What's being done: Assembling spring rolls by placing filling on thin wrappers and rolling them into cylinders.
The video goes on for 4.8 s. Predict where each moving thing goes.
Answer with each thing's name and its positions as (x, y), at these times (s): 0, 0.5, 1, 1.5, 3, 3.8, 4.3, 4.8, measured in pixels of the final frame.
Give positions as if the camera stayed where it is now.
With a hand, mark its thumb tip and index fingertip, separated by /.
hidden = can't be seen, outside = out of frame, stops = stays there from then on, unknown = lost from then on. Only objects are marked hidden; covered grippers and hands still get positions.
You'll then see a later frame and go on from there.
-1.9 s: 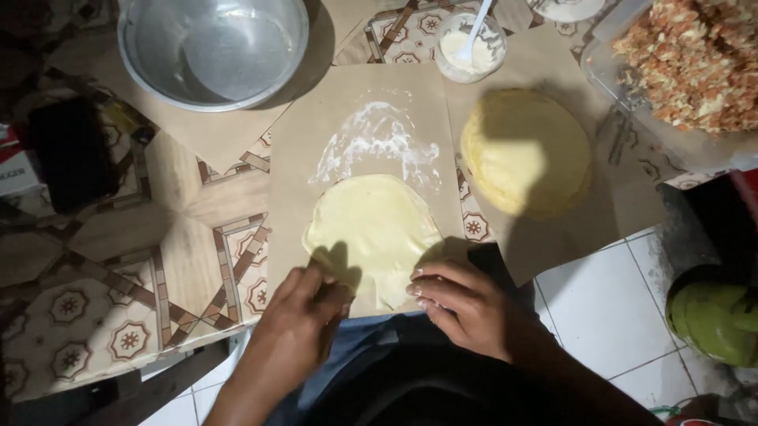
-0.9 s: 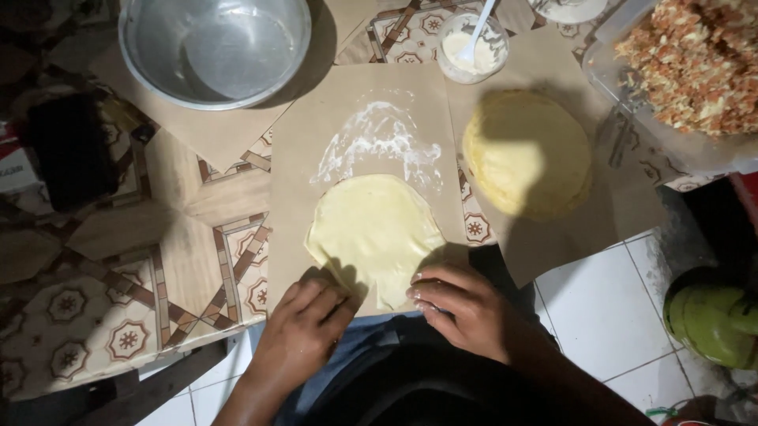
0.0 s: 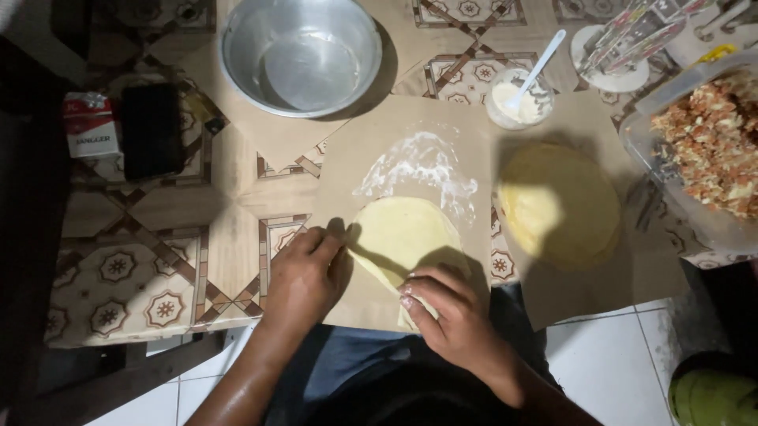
thin yellow spring roll wrapper: (405, 245) (407, 249) (403, 247) (407, 246) (403, 252) (403, 255) (401, 253) (374, 225)
left hand: (346, 250)/(346, 221) (342, 260)/(347, 250) (340, 272)/(338, 225) (353, 265)/(350, 257) (352, 305)/(347, 298) (370, 325)/(371, 311) (371, 312)/(369, 304) (356, 302)/(363, 287)
right hand: (404, 295)/(402, 293) (397, 319)/(391, 312) (396, 322)/(392, 309) (393, 313)/(393, 308) (409, 340)/(397, 308) (422, 334)/(399, 320) (420, 331)/(391, 318) (441, 310)/(436, 282)

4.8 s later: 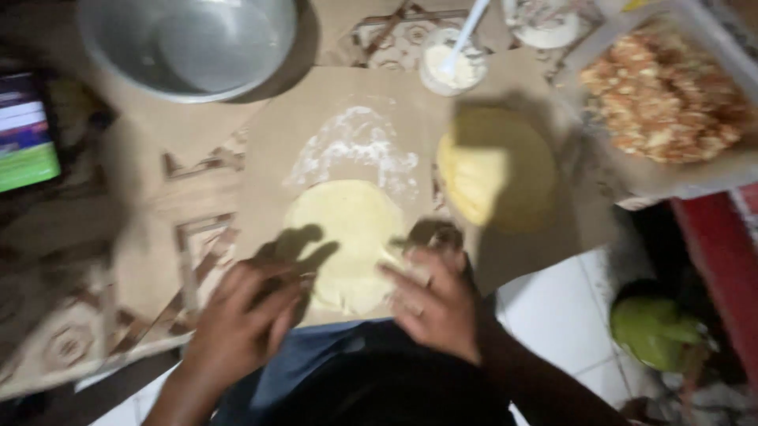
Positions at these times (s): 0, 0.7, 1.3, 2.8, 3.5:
metal spoon: hidden hidden (569, 102) (536, 96) (565, 123)
left hand: (298, 302)/(304, 285) (527, 178)/(541, 166) (560, 129)/(557, 119) (503, 136)/(506, 122) (527, 157)/(537, 144)
right hand: (391, 294)/(383, 267) (576, 155)/(593, 152) (623, 192)/(643, 166) (624, 155)/(619, 144) (618, 133)/(622, 116)

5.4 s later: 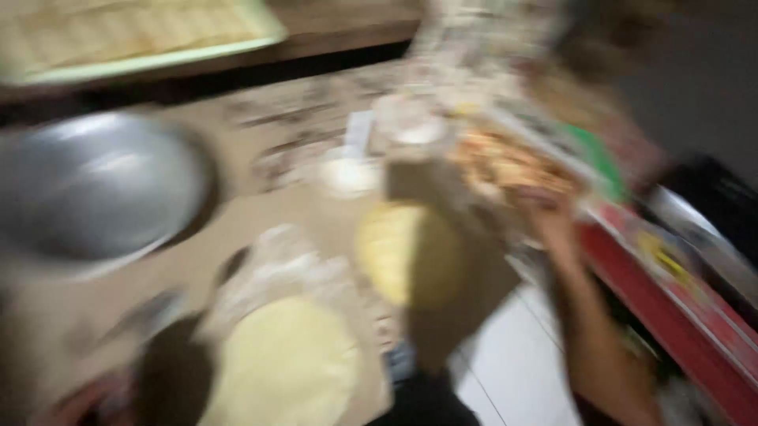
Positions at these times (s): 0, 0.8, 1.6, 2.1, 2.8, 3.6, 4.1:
metal spoon: (136, 322) (190, 387) (204, 396) (210, 406) (241, 415) (243, 421) (209, 416)
metal spoon: hidden (373, 315) (334, 357) (350, 362) (338, 381) (339, 373) (365, 371)
spoonful of orange vegetable filling: hidden (335, 322) (299, 367) (288, 386) stops
left hand: (181, 423)/(190, 402) outside/(156, 425) outside outside outside outside outside
right hand: (548, 200)/(530, 193) (399, 317)/(401, 320) (372, 366)/(360, 354) (387, 371)/(374, 362) (383, 387)/(363, 375) (385, 390)/(369, 375) (405, 374)/(387, 366)

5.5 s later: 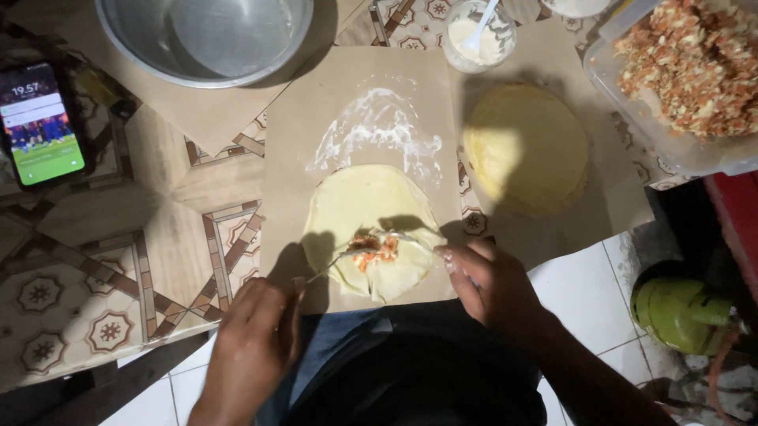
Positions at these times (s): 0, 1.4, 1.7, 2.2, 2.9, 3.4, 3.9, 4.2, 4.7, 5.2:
thin yellow spring roll wrapper: (372, 231) (372, 231) (372, 231) (372, 231) (372, 231) (382, 240) (350, 241) (361, 228) (357, 214) (356, 213)
metal spoon: (332, 264) (327, 252) (420, 187) (628, 67) (610, 76) stops
metal spoon: (412, 240) (450, 243) (527, 194) (641, 122) (627, 135) stops
left hand: (299, 297)/(288, 310) (288, 297)/(284, 296) (369, 234)/(366, 230) (606, 62)/(603, 64) (489, 202)/(513, 211) (443, 227)/(450, 233) (387, 213)/(395, 221) (357, 207)/(370, 214) (289, 232)/(313, 225) (297, 219)/(294, 213)
right hand: (454, 265)/(440, 252) (472, 272)/(462, 255) (626, 194)/(628, 178) (624, 145)/(631, 131) (523, 274)/(512, 258) (443, 285)/(432, 252) (392, 297)/(375, 273) (386, 302)/(376, 283) (331, 290)/(321, 277) (311, 262)/(317, 258)

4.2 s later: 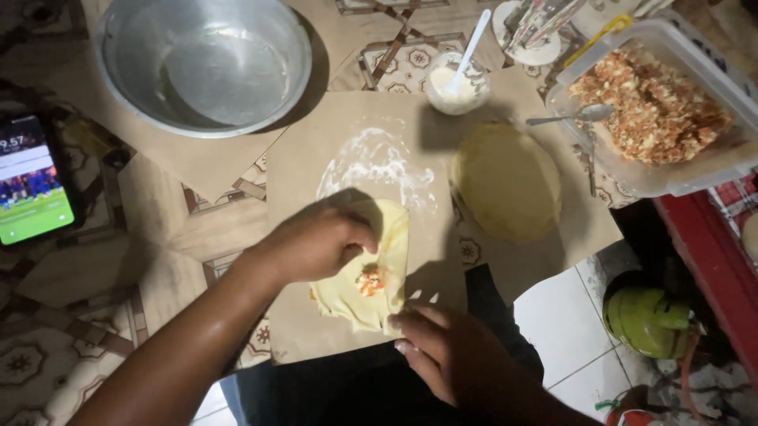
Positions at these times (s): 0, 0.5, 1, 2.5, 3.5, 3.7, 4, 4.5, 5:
thin yellow spring roll wrapper: (367, 270) (362, 255) (361, 254) (386, 276) (377, 269) stops
left hand: (361, 249)/(374, 254) (293, 277)/(319, 269) (301, 264)/(301, 259) (374, 255)/(413, 256) (330, 228)/(343, 224) (330, 231)/(343, 229) (344, 238)/(358, 235) (343, 231)/(356, 226) (357, 203)/(355, 190)
right hand: (400, 343)/(388, 324) (343, 335)/(332, 322) (320, 308)/(326, 303) (410, 332)/(391, 309) (379, 237)/(384, 236) (385, 243)/(392, 239) (406, 247)/(407, 228) (439, 255)/(434, 242) (449, 189)/(445, 173)

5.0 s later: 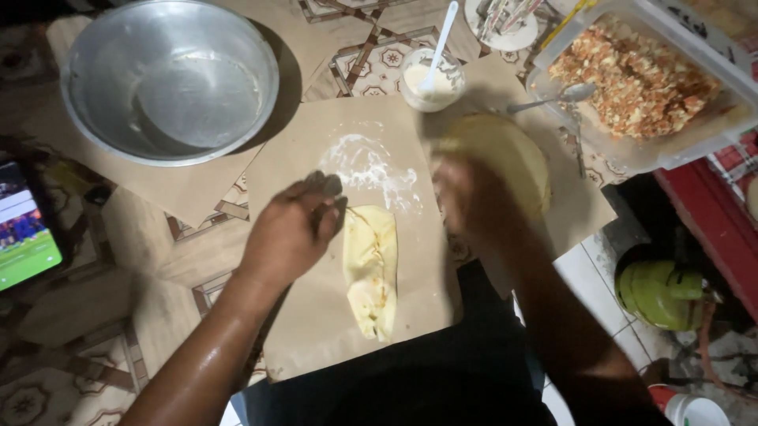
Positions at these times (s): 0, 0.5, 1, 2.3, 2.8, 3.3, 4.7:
thin yellow spring roll wrapper: (371, 271) (371, 271) (371, 271) (371, 271) (371, 271) (372, 264) (371, 241)
left hand: (342, 210)/(339, 196) (268, 186)/(270, 167) (297, 198)/(298, 186) (296, 201)/(295, 186) (325, 267)/(327, 267) (378, 321)/(373, 317) (367, 280)/(368, 246)
right hand: (435, 185)/(430, 169) (430, 111)/(440, 104) (427, 240)/(390, 220) (375, 186)/(345, 180) (430, 275)/(433, 282) (394, 322)/(392, 315) (384, 279)/(398, 223)

